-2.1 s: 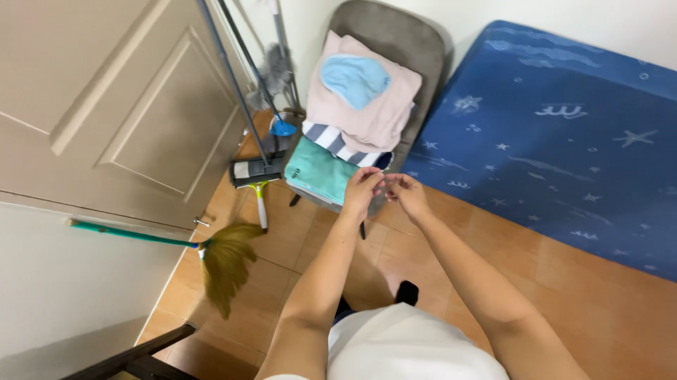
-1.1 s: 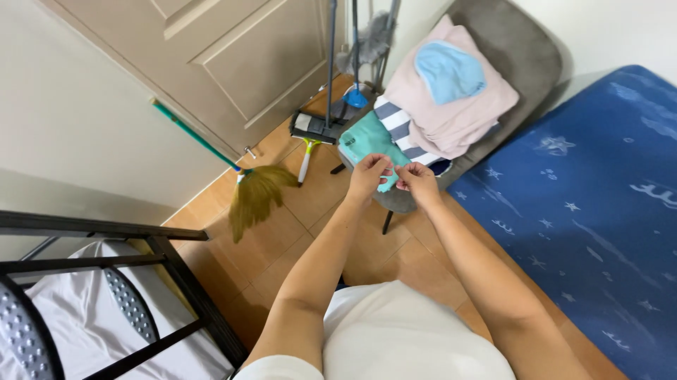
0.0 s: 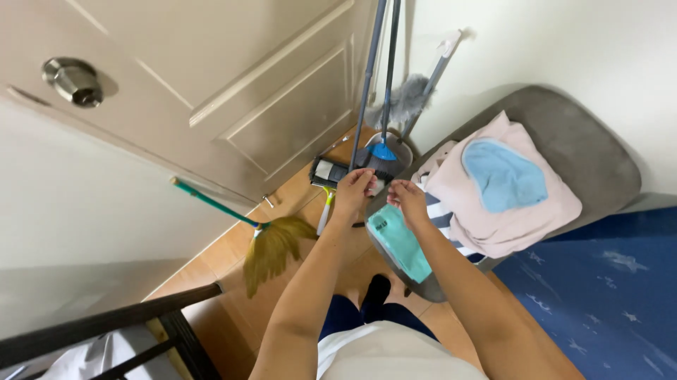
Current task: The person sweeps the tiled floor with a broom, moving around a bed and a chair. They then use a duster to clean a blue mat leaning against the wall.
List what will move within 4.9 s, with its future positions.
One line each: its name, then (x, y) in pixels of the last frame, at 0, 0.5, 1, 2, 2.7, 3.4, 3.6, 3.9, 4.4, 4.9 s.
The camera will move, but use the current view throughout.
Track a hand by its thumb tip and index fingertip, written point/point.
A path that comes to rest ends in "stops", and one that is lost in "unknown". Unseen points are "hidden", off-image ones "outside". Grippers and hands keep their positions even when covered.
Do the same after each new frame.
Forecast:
gray fluffy duster with telescopic handle: (387, 112) (387, 112) (387, 112) (422, 89) (367, 117) (307, 176) (295, 210) (276, 269) outside outside
left hand: (369, 171)/(373, 170) (404, 106)/(408, 104) (421, 80)/(419, 76) (415, 38)/(416, 39) (334, 152)/(327, 146) (302, 278)/(303, 279) (301, 328)/(302, 329) outside outside outside
right hand: (396, 183)/(394, 183) (419, 119)/(422, 114) (421, 95)/(422, 93) (413, 83)/(419, 70) (383, 77)/(383, 68) (324, 192)/(317, 191) (303, 245)/(300, 232) (282, 340)/(276, 327) outside outside

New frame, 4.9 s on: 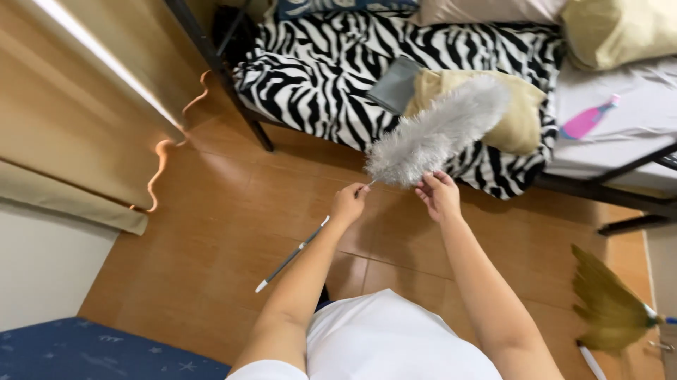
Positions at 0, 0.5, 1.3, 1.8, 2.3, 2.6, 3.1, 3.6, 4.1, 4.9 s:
gray fluffy duster with telescopic handle: (420, 144) (324, 131) (277, 91) (370, 158) (405, 360) outside outside outside outside outside
left hand: (367, 187)/(366, 186) (290, 179)/(293, 180) (260, 127)/(263, 129) (318, 163)/(322, 166) (358, 288)/(358, 290) outside outside outside outside outside
right hand: (426, 174)/(431, 172) (348, 172)/(350, 167) (313, 134)/(317, 130) (366, 174)/(369, 170) outside outside outside outside outside outside

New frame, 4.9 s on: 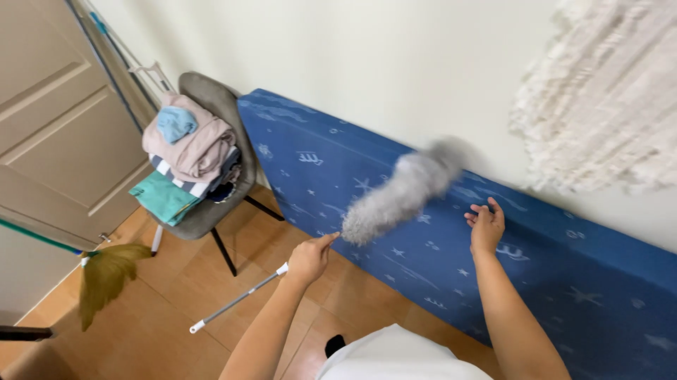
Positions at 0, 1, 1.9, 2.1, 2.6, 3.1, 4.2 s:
gray fluffy duster with telescopic handle: (389, 203) (523, 283) outside outside outside outside outside
left hand: (326, 241)/(333, 230) (445, 327)/(452, 317) outside/(618, 376) outside outside outside outside
right hand: (484, 205)/(488, 197) (559, 281)/(560, 268) outside outside outside outside outside

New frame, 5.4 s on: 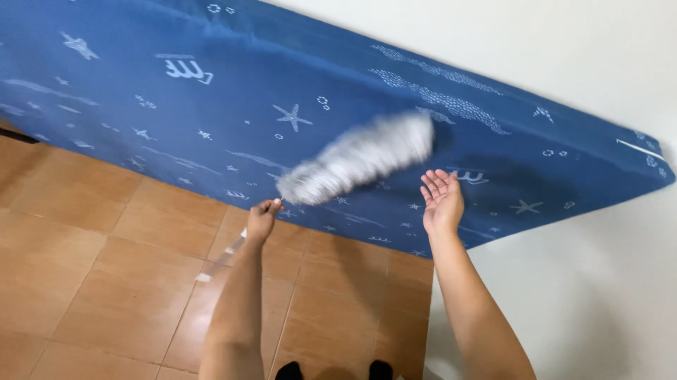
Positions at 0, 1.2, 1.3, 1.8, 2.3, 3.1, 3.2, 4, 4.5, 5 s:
gray fluffy duster with telescopic handle: (344, 167) (207, 147) (178, 133) (157, 79) (116, 100) (63, 86) (27, 64) outside outside outside
left hand: (283, 201)/(284, 209) (271, 170)/(278, 169) (262, 160)/(271, 159) (229, 141)/(237, 143) (180, 126)/(188, 125) (113, 103)/(124, 104) (99, 91)/(109, 92) (26, 58)/(34, 57) (11, 41)/(22, 42) (47, 74)/(60, 77)
right hand: (457, 175)/(439, 173) (298, 116)/(295, 98) (290, 116)/(285, 100) (217, 55)/(202, 41) (165, 55)/(148, 37) (63, 17)/outside (50, 15)/outside outside outside outside

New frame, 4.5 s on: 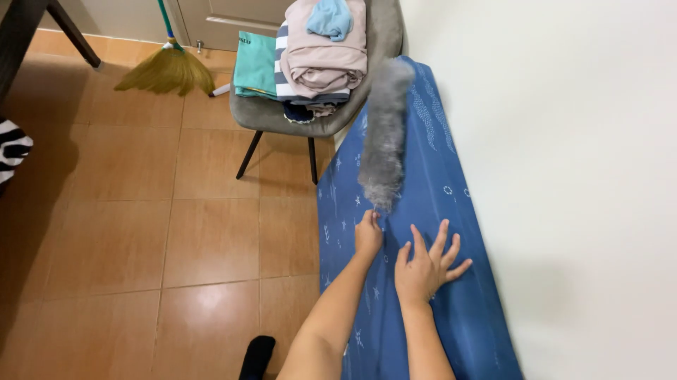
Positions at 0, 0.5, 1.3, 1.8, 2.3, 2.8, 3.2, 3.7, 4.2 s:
gray fluffy duster with telescopic handle: (384, 148) (370, 167) (332, 218) (337, 213) (329, 196) (330, 231) (331, 264) (330, 288) (353, 312)
left hand: (374, 214)/(377, 215) (361, 228)/(364, 233) (334, 275)/(336, 269) (334, 268)/(334, 261) (331, 235)/(335, 232) (329, 286)/(331, 280) (330, 337)/(335, 332) (328, 361)/(334, 357) outside
right hand: (407, 244)/(413, 228) (405, 231)/(405, 220) (359, 293)/(361, 276) (356, 289)/(356, 275) (357, 278)/(356, 267) (341, 298)/(347, 284) (347, 347)/(354, 334) outside outside

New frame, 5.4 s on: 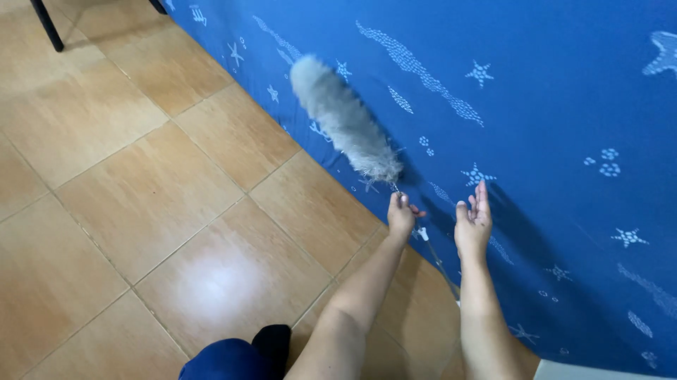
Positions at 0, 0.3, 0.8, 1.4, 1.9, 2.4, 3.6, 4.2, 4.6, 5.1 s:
gray fluffy duster with telescopic handle: (353, 130) (355, 150) (418, 117) (526, 160) (577, 306) outside (492, 164) (308, 16) outside outside
left hand: (404, 197)/(408, 197) (403, 214)/(407, 217) (382, 212)/(386, 208) (406, 173)/(412, 173) (486, 254)/(488, 256) (571, 316)/(582, 319) (387, 205)/(387, 203) (232, 105)/(235, 100) (115, 39)/(115, 35) outside
right hand: (460, 205)/(483, 183) (470, 214)/(494, 194) (493, 215)/(520, 200) (595, 304)/(627, 294) (650, 375)/outside (670, 374)/outside (535, 215)/(534, 200) (394, 101)/(393, 90) (288, 40)/(282, 33) (99, 29)/(91, 33)

